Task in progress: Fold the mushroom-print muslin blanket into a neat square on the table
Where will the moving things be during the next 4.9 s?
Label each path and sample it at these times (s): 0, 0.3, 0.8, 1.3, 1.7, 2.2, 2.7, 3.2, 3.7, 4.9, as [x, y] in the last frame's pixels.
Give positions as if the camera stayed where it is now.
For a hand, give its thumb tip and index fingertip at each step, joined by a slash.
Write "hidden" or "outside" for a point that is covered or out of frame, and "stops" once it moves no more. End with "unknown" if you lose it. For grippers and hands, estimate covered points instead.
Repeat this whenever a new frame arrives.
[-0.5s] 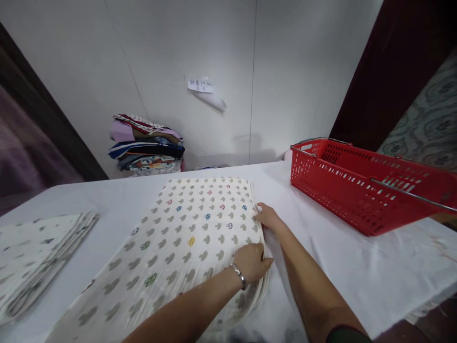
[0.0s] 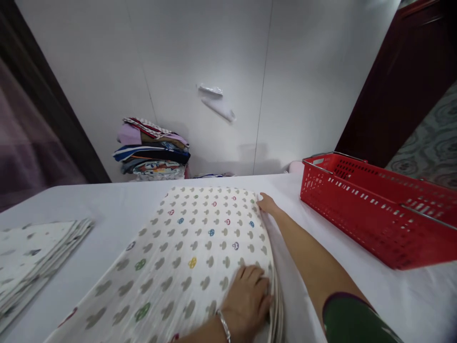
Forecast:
left hand: [272, 298]/[270, 288] [271, 297]/[268, 287] [269, 290]/[266, 284] stops

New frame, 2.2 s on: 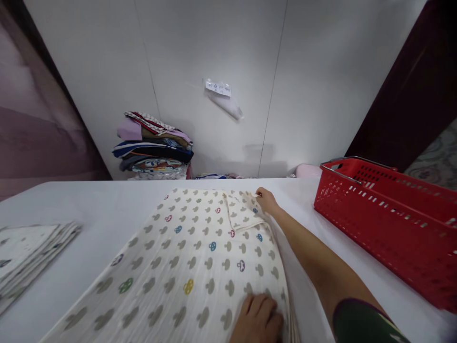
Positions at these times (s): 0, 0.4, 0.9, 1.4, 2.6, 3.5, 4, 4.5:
right hand: [257, 201]/[254, 198] [248, 216]/[243, 213] [256, 200]/[251, 200] [266, 193]/[267, 192] [263, 195]/[265, 195] [255, 195]/[253, 192] [239, 192]/[240, 192] [234, 195]/[232, 192]

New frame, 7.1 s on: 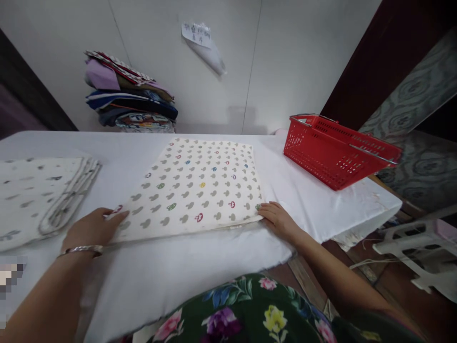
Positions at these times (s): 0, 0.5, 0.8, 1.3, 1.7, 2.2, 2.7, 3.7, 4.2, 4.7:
left hand: [126, 208]/[109, 216] [208, 218]/[205, 209] [255, 226]/[250, 220] [250, 215]/[248, 218] [250, 214]/[249, 215] [250, 210]/[249, 212] [259, 218]/[254, 226] [253, 224]/[259, 220] [239, 229]/[247, 222] [145, 225]/[162, 213]
right hand: [263, 219]/[256, 214] [264, 212]/[256, 204] [269, 212]/[268, 207] [259, 209]/[261, 212] [262, 216]/[262, 213] [262, 214]/[264, 214] [261, 214]/[263, 215] [263, 221]/[263, 218] [263, 220]/[265, 219] [267, 222]/[268, 221]

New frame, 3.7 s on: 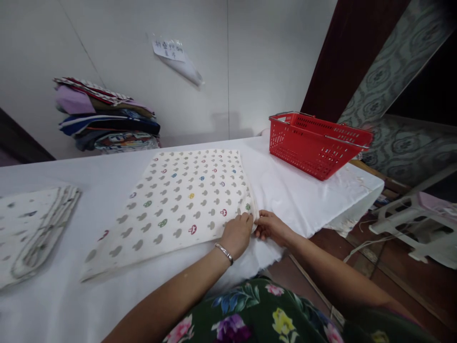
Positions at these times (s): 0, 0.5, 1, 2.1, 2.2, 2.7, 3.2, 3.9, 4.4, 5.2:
mushroom-print muslin blanket: [193, 189] [192, 189] [190, 189] [188, 194] stops
left hand: [246, 227]/[251, 222] [232, 234]/[239, 226] [133, 247]/[152, 231] [97, 258]/[95, 254] [100, 262]/[97, 254] [126, 273]/[127, 260] [145, 256]/[149, 258] [155, 257]/[156, 247] [177, 253]/[181, 253] [180, 255]/[186, 257]
right hand: [254, 222]/[254, 219] [254, 221]/[257, 220] [259, 222]/[260, 221] [258, 224]/[264, 223] [256, 226]/[262, 226] [254, 229]/[254, 213] [230, 246]/[223, 241] [229, 233]/[219, 230] [228, 228]/[222, 226] [228, 234]/[224, 233]

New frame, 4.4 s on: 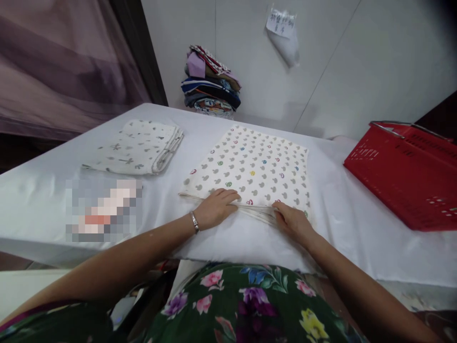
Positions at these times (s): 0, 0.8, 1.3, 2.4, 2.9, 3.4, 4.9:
left hand: [235, 208]/[235, 209] [237, 210]/[238, 214] [250, 216]/[253, 215] [249, 216]/[251, 216] [249, 218]/[251, 218] [248, 225]/[250, 224] [246, 221]/[248, 222]
right hand: [278, 212]/[273, 208] [277, 217]/[273, 215] [277, 216]/[272, 212] [273, 229]/[265, 218] [273, 224]/[271, 224] [275, 233]/[271, 233] [270, 234]/[262, 223]

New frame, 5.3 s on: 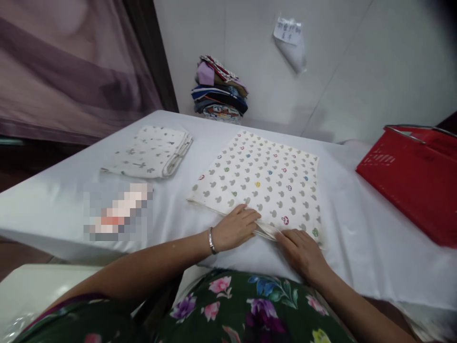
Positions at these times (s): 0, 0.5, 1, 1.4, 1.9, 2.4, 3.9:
left hand: [256, 234]/[253, 230] [225, 209]/[225, 212] [195, 200]/[197, 203] [185, 202]/[189, 204] [181, 205]/[188, 205] [188, 204]/[203, 197] [183, 181]/[192, 178]
right hand: [287, 241]/[275, 237] [290, 244]/[273, 237] [296, 244]/[277, 238] [289, 248]/[271, 241] [287, 250]/[277, 241] [310, 252]/[292, 233] [323, 238]/[316, 228]

